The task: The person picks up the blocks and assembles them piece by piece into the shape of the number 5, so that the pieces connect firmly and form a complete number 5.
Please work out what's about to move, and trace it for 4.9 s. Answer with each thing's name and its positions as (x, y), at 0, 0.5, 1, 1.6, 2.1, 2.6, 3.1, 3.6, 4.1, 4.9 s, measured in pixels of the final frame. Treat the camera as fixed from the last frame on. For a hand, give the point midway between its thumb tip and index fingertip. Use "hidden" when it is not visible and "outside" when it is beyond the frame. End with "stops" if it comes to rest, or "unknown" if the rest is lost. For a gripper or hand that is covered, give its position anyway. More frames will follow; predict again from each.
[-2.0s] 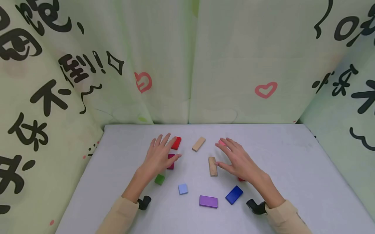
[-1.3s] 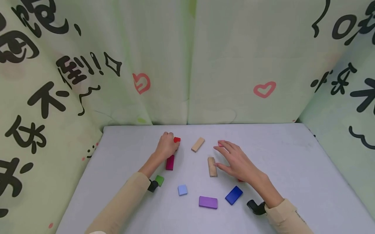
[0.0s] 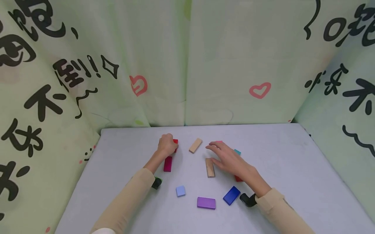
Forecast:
red rectangular block: (175, 144) (176, 144) (176, 144) (176, 143) (176, 143) (176, 143) (177, 142) (179, 143) (186, 144) (188, 145)
left hand: (180, 143) (181, 143) (181, 143) (181, 143) (181, 143) (181, 144) (181, 143) (184, 146) (190, 147) (192, 148)
right hand: (213, 153) (206, 148) (200, 144) (198, 147) stops

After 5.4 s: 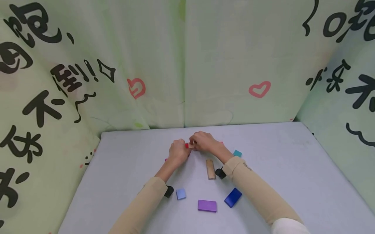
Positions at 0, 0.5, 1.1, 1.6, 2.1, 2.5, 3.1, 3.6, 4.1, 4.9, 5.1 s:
magenta rectangular block: (166, 160) (166, 160) (166, 160) (170, 164) (170, 163) (172, 163) (180, 162) (188, 161) (191, 160) stops
left hand: (192, 148) (181, 152) (178, 159) (176, 162) (175, 162) (177, 162) (185, 162) (190, 160) stops

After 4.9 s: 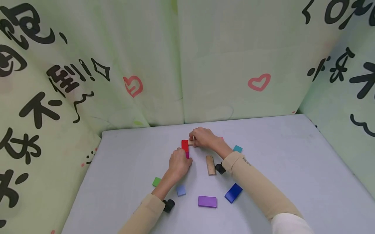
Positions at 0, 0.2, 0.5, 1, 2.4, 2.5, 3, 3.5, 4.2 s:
right hand: (197, 142) (197, 142) (197, 142) (197, 143) (206, 139) (208, 139) (220, 138) stops

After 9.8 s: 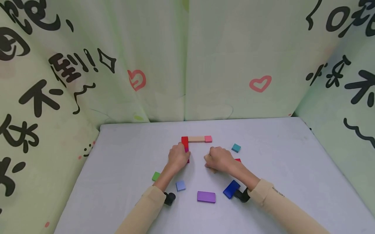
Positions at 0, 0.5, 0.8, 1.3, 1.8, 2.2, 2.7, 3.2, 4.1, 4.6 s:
natural wooden block: (209, 161) (207, 160) (204, 160) (200, 157) (196, 158) (195, 158) (194, 158) (194, 158) (195, 158) (197, 156)
right hand: (212, 162) (211, 159) (207, 158) (205, 155) (199, 156) (198, 156) (197, 156) (198, 156) (198, 156) (204, 153)

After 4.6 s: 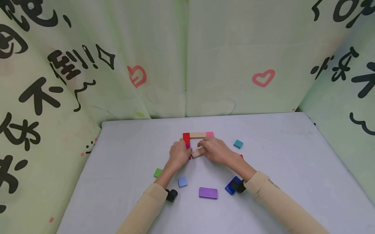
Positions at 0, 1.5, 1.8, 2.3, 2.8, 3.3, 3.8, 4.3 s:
teal square block: (238, 144) hidden hidden (236, 145) (237, 145) (237, 145) (235, 145) (229, 146)
right hand: (206, 149) (230, 143) (233, 143) (238, 145) (238, 145) (239, 146) (237, 144) (232, 145)

